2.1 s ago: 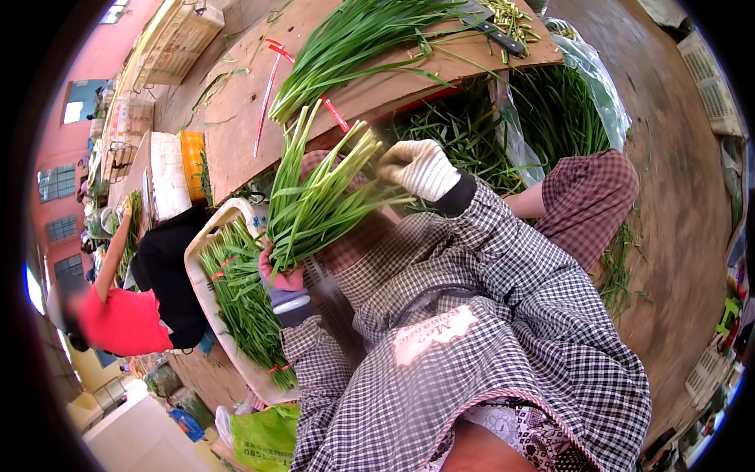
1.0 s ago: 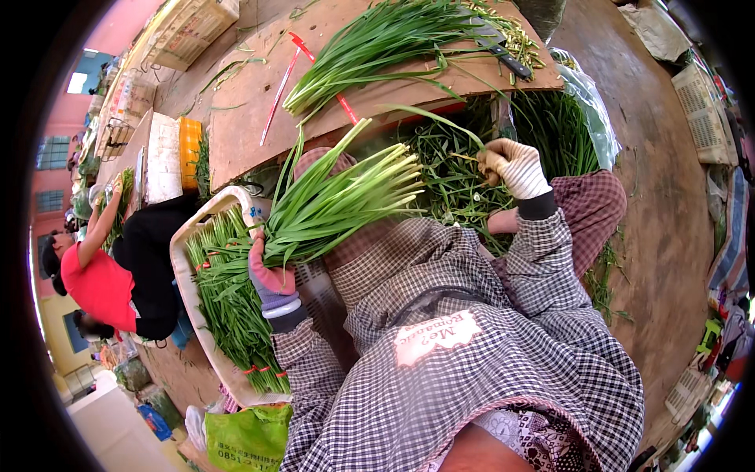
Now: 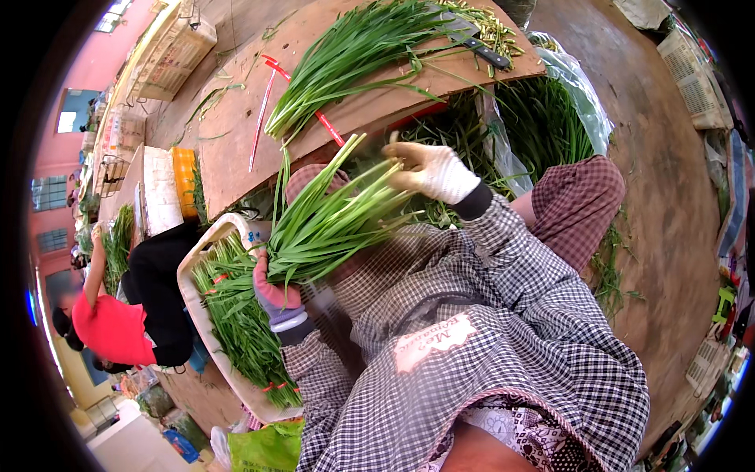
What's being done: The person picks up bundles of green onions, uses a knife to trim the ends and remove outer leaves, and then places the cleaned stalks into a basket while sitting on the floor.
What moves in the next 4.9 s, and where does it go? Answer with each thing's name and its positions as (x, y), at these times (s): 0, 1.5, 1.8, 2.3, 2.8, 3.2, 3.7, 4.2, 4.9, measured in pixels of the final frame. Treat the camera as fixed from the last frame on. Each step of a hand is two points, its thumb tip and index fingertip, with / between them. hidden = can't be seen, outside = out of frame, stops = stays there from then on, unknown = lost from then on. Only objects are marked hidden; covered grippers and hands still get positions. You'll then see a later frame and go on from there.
bunch of green onions: (324, 224) (293, 244) (262, 276) (257, 251) (412, 99) (463, 108) (481, 114) (497, 91) (396, 104)
left hand: (259, 261)/(265, 246) (236, 266)/(238, 250) (220, 280)/(230, 265) (221, 233)/(233, 216) (244, 120)/(246, 73) (348, 186)/(366, 179) (359, 181)/(370, 172) (375, 166)/(380, 154) (386, 166)/(420, 161)
right hand: (396, 177)/(391, 160) (428, 148)/(438, 144) (383, 136)/(394, 129) (362, 197)/(360, 132) (387, 109)/(383, 81) (444, 81)/(440, 68) (480, 75)/(477, 64) (488, 54)/(481, 31) (466, 104)/(470, 99)

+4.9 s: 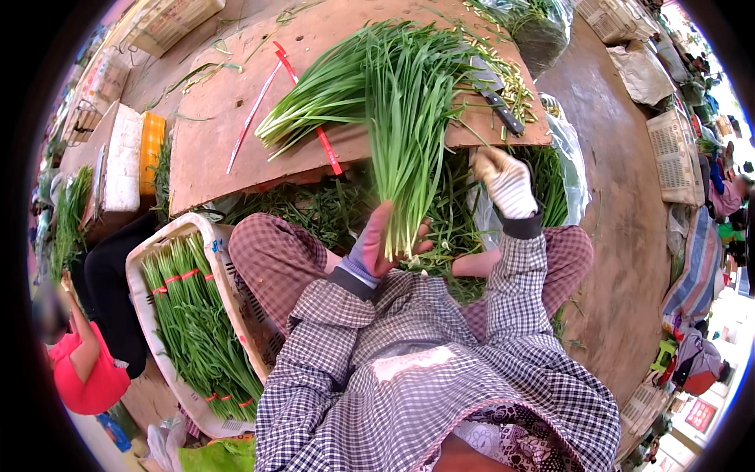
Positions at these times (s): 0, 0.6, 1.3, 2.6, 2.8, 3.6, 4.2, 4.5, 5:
bunch of green onions: (405, 142) (408, 143) (411, 135) (416, 142) (418, 138) (420, 141) (419, 136) stops
left hand: (380, 203)/(413, 204) (409, 217)/(427, 212) (429, 224)/(425, 216) (424, 223)/(429, 220) (430, 226)/(427, 219) (407, 220)/(420, 215) (421, 215)/(424, 211) (430, 217)/(424, 217) (405, 207)/(427, 208)
right hand: (474, 161)/(475, 154) (426, 204)/(420, 184) (412, 210)/(434, 207) (426, 211)/(438, 211) (411, 216)/(434, 210) (424, 221)/(428, 218) (441, 241)/(445, 240) (417, 207)/(434, 201) (429, 189)/(433, 190)

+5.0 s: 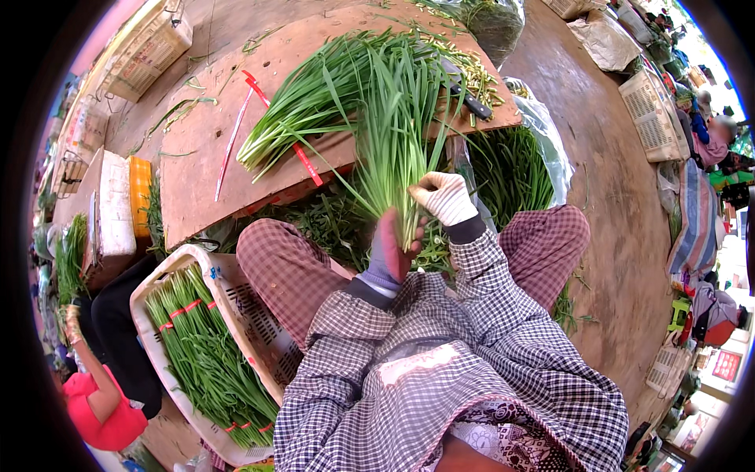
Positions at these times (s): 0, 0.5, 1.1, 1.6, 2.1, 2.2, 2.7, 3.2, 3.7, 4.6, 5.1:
bunch of green onions: (395, 136) (394, 137) (396, 137) (396, 138) (401, 143) (401, 142) (402, 140) (402, 140) (402, 138) (450, 145) (427, 140)
left hand: (391, 208)/(413, 207) (396, 210)/(407, 205) (407, 214)/(414, 214) (393, 214)/(413, 211) (396, 213)/(415, 207) (396, 213)/(411, 210) (413, 209)/(420, 210) (410, 209)/(423, 204) (409, 204)/(422, 197) (426, 233)/(407, 195) (434, 231)/(435, 225)
right hand: (410, 186)/(415, 187) (395, 236)/(397, 232) (406, 197)/(409, 181) (411, 187)/(417, 181) (472, 173)/(471, 171) (457, 174)/(457, 172) (428, 195)/(427, 191) (398, 292)/(397, 285) (447, 268)/(450, 262) (414, 218)/(415, 200) (425, 218)/(426, 205)

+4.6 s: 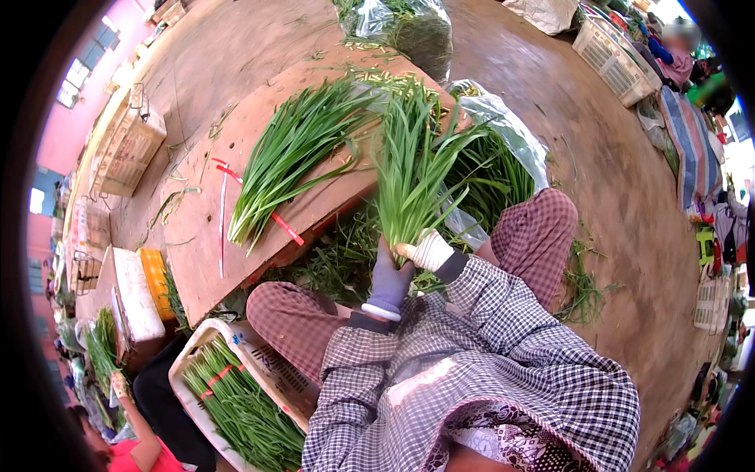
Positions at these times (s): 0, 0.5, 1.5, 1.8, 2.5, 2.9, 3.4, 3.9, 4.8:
bunch of green onions: (409, 171) (386, 175) (393, 180) (378, 176) (374, 182) (373, 175) (367, 174) (370, 183) (407, 169)
left hand: (412, 259)/(386, 230) (415, 256)/(417, 250) (394, 243)/(413, 236) (385, 242)/(406, 234) (377, 237)/(407, 230) (378, 238)/(406, 231) (379, 239)/(396, 232) (378, 237)/(404, 230) (412, 261)/(385, 235)
right hand: (395, 250)/(393, 232) (404, 247)/(405, 234) (401, 232)/(412, 221) (396, 226)/(402, 222) (412, 230)/(426, 226) (383, 222)/(393, 212) (388, 249)/(389, 245) (402, 269)/(412, 259) (395, 244)/(400, 234)

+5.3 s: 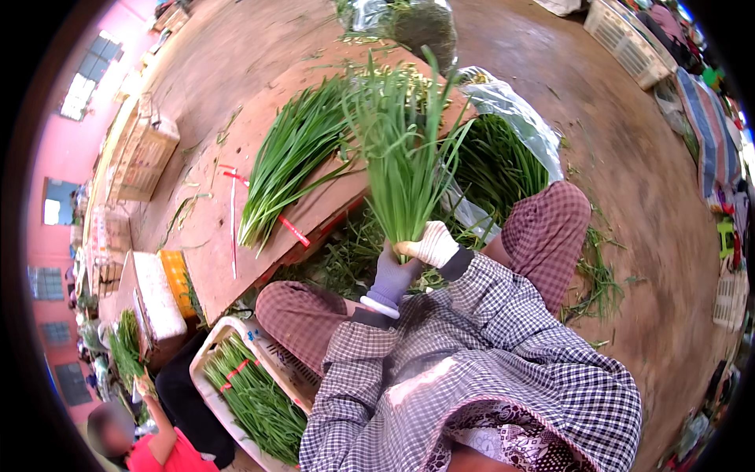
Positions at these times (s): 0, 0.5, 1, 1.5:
bunch of green onions: (401, 159) (275, 116) (279, 162) (274, 170)
left hand: (422, 255)/(405, 232) (262, 199)/(253, 177) (254, 238)/(233, 217) (230, 241)/(231, 231)
right hand: (398, 249)/(398, 234) (343, 240)/(341, 223) (294, 230)/(299, 219) (291, 231)/(293, 220)

